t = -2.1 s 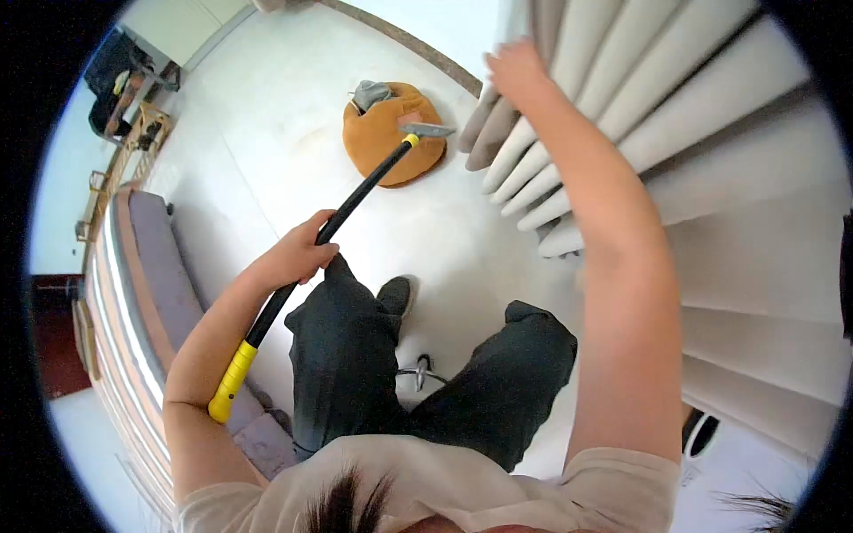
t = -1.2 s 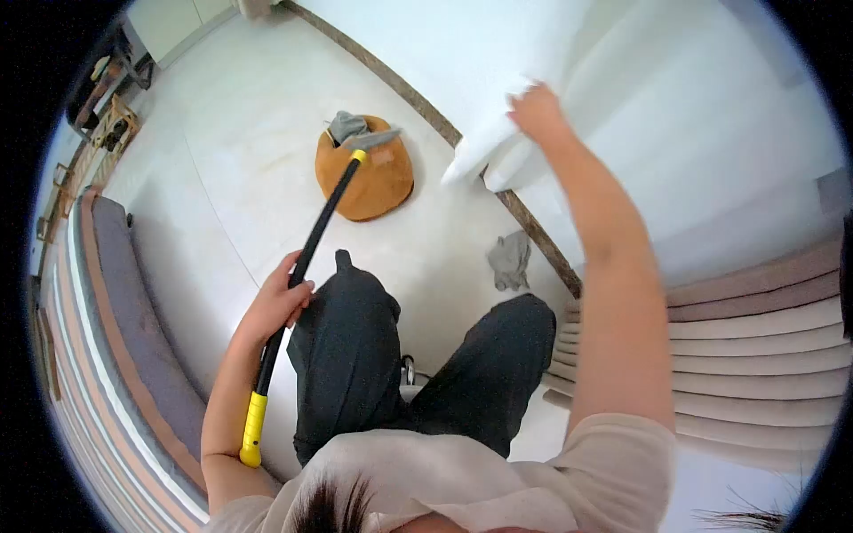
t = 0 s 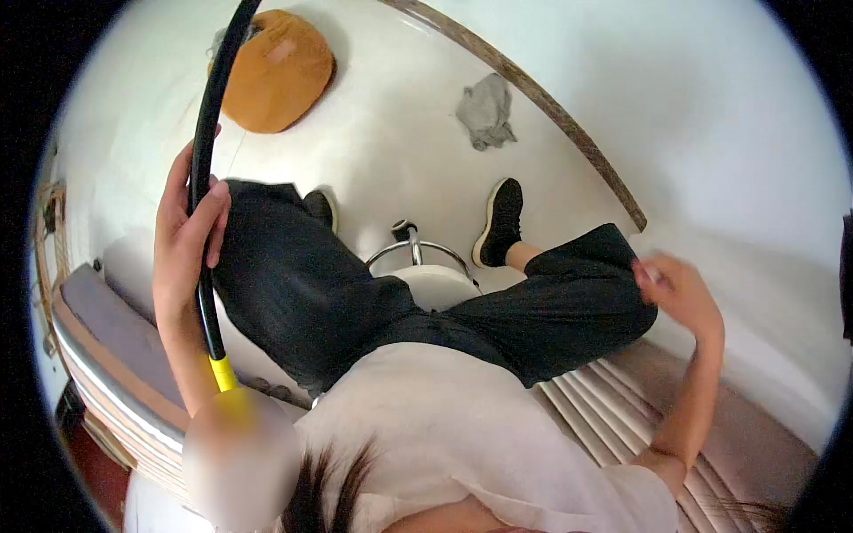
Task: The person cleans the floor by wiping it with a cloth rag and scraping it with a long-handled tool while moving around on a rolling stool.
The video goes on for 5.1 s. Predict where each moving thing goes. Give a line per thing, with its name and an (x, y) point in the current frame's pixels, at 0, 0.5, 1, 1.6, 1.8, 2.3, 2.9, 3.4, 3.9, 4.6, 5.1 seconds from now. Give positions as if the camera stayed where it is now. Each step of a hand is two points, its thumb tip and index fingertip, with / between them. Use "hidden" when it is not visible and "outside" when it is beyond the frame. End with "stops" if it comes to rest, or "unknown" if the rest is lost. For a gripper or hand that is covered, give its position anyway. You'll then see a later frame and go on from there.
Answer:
black and yellow long-handled scraper: (201, 163) (189, 87) (158, 98) (137, 168) (128, 189) (114, 202) (113, 207) (111, 208) (108, 204) (116, 171) (125, 149)
gray cloth rag: (486, 112) (486, 112) (535, 134) (577, 156) (546, 118) (402, 39) (449, 79) (529, 146) (368, 106) (430, 53) (401, 18)
left hand: (223, 180)/(212, 130) (207, 133)/(194, 102) (168, 138)/(166, 132) (143, 134)/(140, 134) (135, 153)/(131, 150) (125, 193)/(112, 186) (122, 193)/(123, 190) (112, 197)/(123, 200) (105, 190)/(122, 204) (125, 171)/(133, 182) (143, 132)/(118, 153)
right hand: (636, 280)/(637, 274) (480, 122)/(484, 93) (550, 171)/(554, 165) (576, 140)/(580, 136) (552, 108)/(555, 106) (424, 30)/(427, 28) (461, 88)/(462, 69) (532, 140)/(547, 128) (394, 114)/(383, 95) (442, 62)/(440, 41) (427, 30)/(420, 24)

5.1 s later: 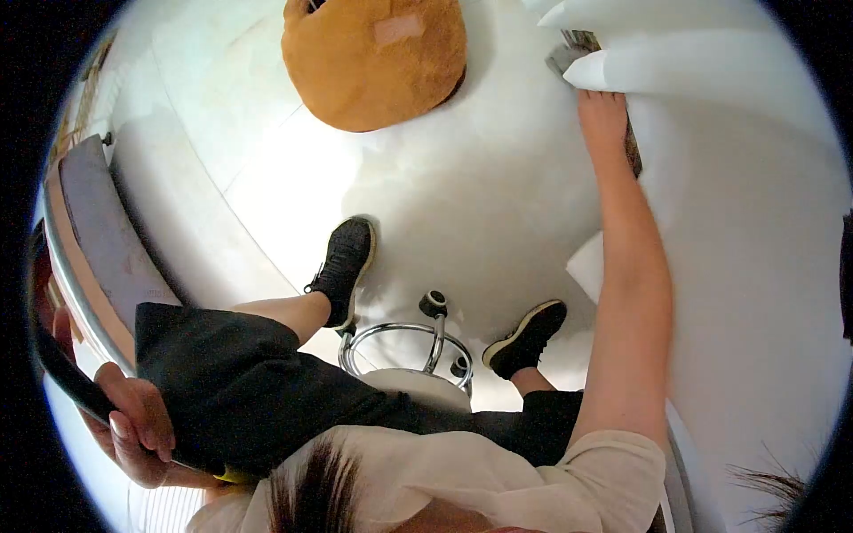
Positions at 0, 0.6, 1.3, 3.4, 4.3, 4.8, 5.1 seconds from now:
black and yellow long-handled scraper: (88, 394) (97, 429) (124, 473) (139, 433) (130, 418) (120, 394) (112, 400)
gray cloth rag: (568, 59) (582, 257) (612, 250) (560, 312) (562, 339) (501, 140) (572, 218)
left hand: (108, 414)/(69, 325) (115, 439)/(88, 369) (153, 487)/(98, 431) (142, 435)/(111, 378) (136, 424)/(102, 364) (131, 419)/(103, 342) (114, 410)/(88, 346)
right hand: (590, 98)/(586, 81) (573, 250)/(594, 246) (596, 262)/(615, 249) (572, 323)/(582, 312) (550, 336)/(573, 335) (513, 172)/(523, 141) (568, 216)/(590, 209)

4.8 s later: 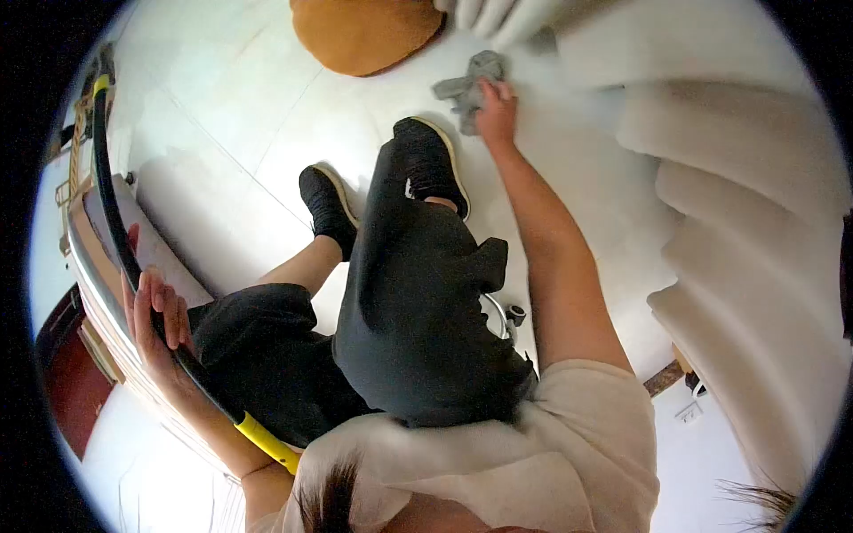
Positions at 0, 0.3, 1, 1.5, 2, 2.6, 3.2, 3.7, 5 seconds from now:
black and yellow long-handled scraper: (133, 273) (125, 285) (138, 309) (135, 309) (130, 321) (131, 326) (139, 316) (135, 314) (124, 360)
gray cloth rag: (473, 87) (562, 150) (570, 291) (489, 183) (576, 275) (439, 107) (427, 93) (552, 236) hidden
left hand: (136, 283)/(131, 236) (123, 283)/(116, 241) (141, 301)/(136, 254) (131, 301)/(145, 304) (137, 317)/(131, 270) (131, 327)/(121, 288) (140, 315)/(134, 278) (135, 306)/(128, 270) (100, 313)/(112, 328)
right hand: (492, 112)/(492, 83) (559, 149)/(576, 137) (558, 301)/(581, 285) (489, 214)/(490, 186) (564, 276)/(589, 262) (453, 126)/(456, 96) (438, 108)/(441, 85) (537, 256)/(553, 230) (358, 290)/(338, 241)

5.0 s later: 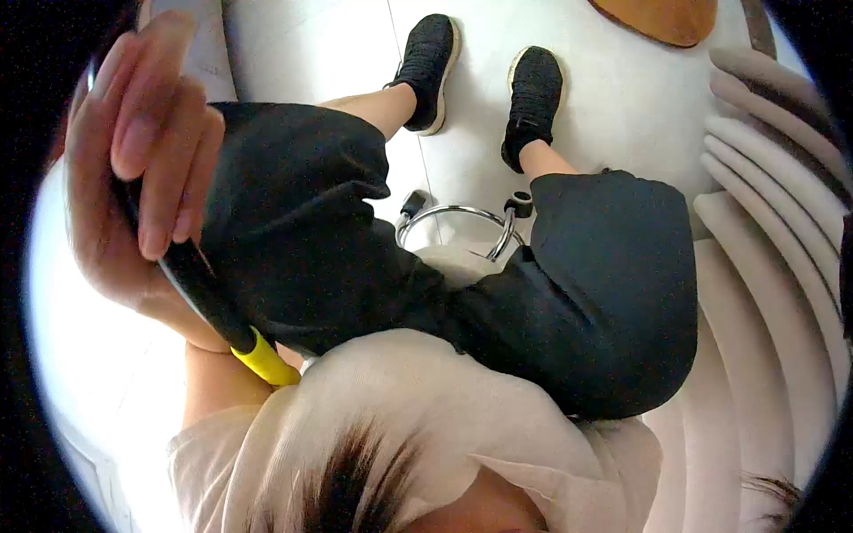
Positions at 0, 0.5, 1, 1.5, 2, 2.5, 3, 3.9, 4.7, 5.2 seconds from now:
black and yellow long-handled scraper: (128, 200) (263, 92) (303, 140) (259, 138) (264, 185) (269, 249) (264, 284) (259, 293) (271, 302) (308, 255)
gray cloth rag: hidden hidden hidden (460, 135) (463, 62) outside (376, 191) (375, 120) (377, 111) (389, 110)
left hand: (115, 65)/(128, 112) (259, 57)/(279, 63) (304, 111)/(313, 98) (258, 103)/(265, 98) (259, 157)/(260, 143) (246, 218)/(237, 200) (244, 258)/(239, 248) (250, 286)/(251, 274) (258, 288)/(259, 283) (309, 256)/(303, 247)
right hand: (459, 200)/(480, 143) (457, 167)/(472, 122) (423, 147)/(428, 111) (453, 115)/(459, 82) (482, 84)/(487, 57) (466, 26)/(462, 3) (369, 189)/(350, 189) (371, 135)/(354, 135) (372, 141)/(359, 141) (328, 225)/(334, 235)

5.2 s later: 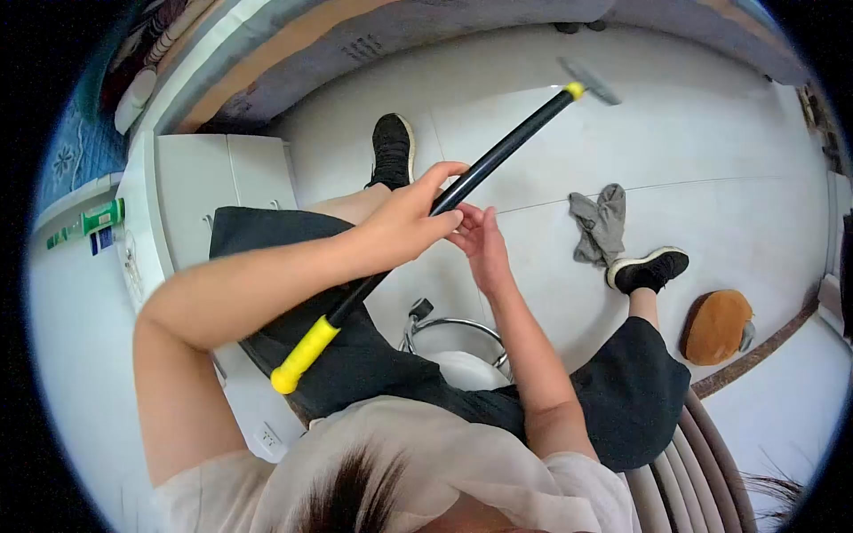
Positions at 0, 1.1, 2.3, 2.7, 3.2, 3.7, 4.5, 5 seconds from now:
black and yellow long-handled scraper: (450, 200) (540, 227) (575, 266) (576, 332) (576, 319) (576, 322) stops
white nightstand drawer: (197, 193) (197, 193) (197, 193) (197, 193) (198, 250) (253, 205) (253, 205) (246, 216)
left hand: (460, 218)/(461, 173) (463, 134)/(455, 132) (445, 93)/(453, 97) (257, 266)/(260, 262) (227, 223)/(231, 222) (224, 217)/(229, 211) (213, 250)/(214, 240) (246, 282)/(253, 273)
right hand: (491, 206)/(457, 199) (520, 250)/(533, 244) (564, 278)/(568, 267) (568, 344)/(570, 340) (566, 328)/(569, 327) (567, 326)/(568, 326) (563, 329)/(565, 323) (558, 331)/(562, 320)

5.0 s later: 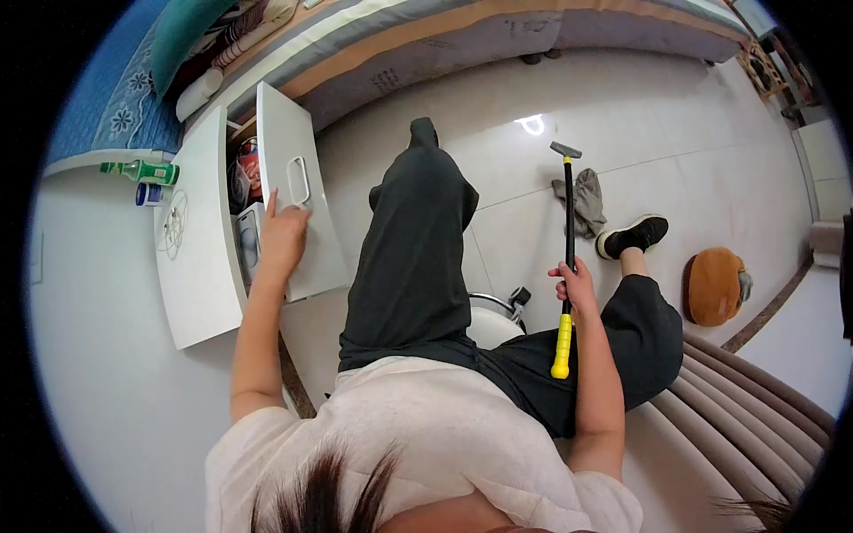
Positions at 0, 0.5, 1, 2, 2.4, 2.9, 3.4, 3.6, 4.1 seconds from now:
black and yellow long-handled scraper: (570, 260) (566, 255) (563, 244) (365, 108) (366, 112) (359, 122) (357, 121) (348, 108) (323, 116)
gray cloth rag: (582, 203) (582, 203) (582, 203) (534, 196) (434, 238) (472, 155) (568, 148) (541, 146) (441, 173)
white nightstand drawer: (295, 183) (258, 206) (257, 180) stops
left hand: (298, 220)/(305, 213) (270, 245)/(267, 243) (427, 211)/(455, 172) (352, 126)/(356, 115) (346, 121)/(343, 111) (329, 123)/(325, 116) (320, 117)/(320, 108) (320, 106)/(326, 94) (295, 111)/(294, 113)
right hand: (560, 263)/(562, 258) (557, 262)/(558, 255) (558, 234)/(547, 240) (526, 216)/(534, 195) (446, 245)/(435, 228) (479, 167)/(475, 149) (566, 157)/(569, 145) (544, 159)/(538, 136) (447, 184)/(435, 165)

